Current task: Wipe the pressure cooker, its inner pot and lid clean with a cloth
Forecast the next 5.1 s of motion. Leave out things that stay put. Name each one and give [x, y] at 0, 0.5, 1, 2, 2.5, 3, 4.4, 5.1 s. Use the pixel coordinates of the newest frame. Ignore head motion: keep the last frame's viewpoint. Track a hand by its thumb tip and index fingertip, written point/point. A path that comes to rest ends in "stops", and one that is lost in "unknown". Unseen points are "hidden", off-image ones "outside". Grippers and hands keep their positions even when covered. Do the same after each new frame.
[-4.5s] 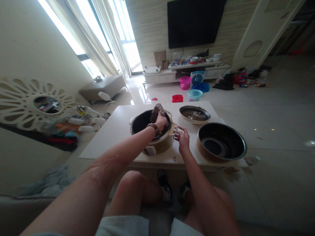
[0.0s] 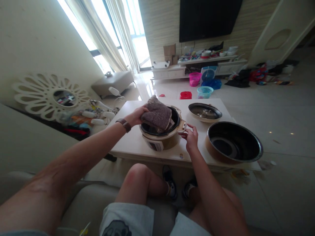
gray-brown cloth: [157, 114] [144, 126] [133, 136] stops
gold inner pot with black lining: [234, 143] [234, 143] [234, 143] [234, 143] [227, 143] [241, 145] [146, 117] [138, 119]
right hand: [185, 130]/[186, 125] [186, 130]/[187, 125] [187, 131]/[187, 125] [214, 147]/[215, 145] [222, 151]/[229, 149] [258, 156]/[263, 153] [175, 116]/[174, 110] [193, 117]/[197, 117]

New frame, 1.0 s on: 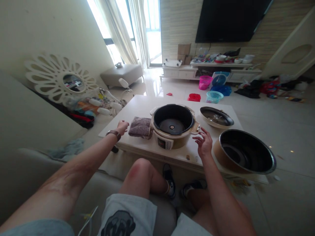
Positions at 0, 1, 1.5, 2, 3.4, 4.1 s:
gold inner pot with black lining: [245, 152] [245, 152] [240, 151] [253, 155] [163, 113] [156, 115]
left hand: [133, 124]/[130, 120] [169, 156]/[168, 159] [171, 163]/[169, 166] [162, 156]/[160, 158] [149, 116]/[152, 109] [155, 119]/[156, 113]
right hand: [201, 134]/[201, 128] [229, 154]/[229, 152] [235, 159]/[242, 158] [272, 170]/[278, 167] [191, 117]/[190, 111] [207, 121]/[210, 121]

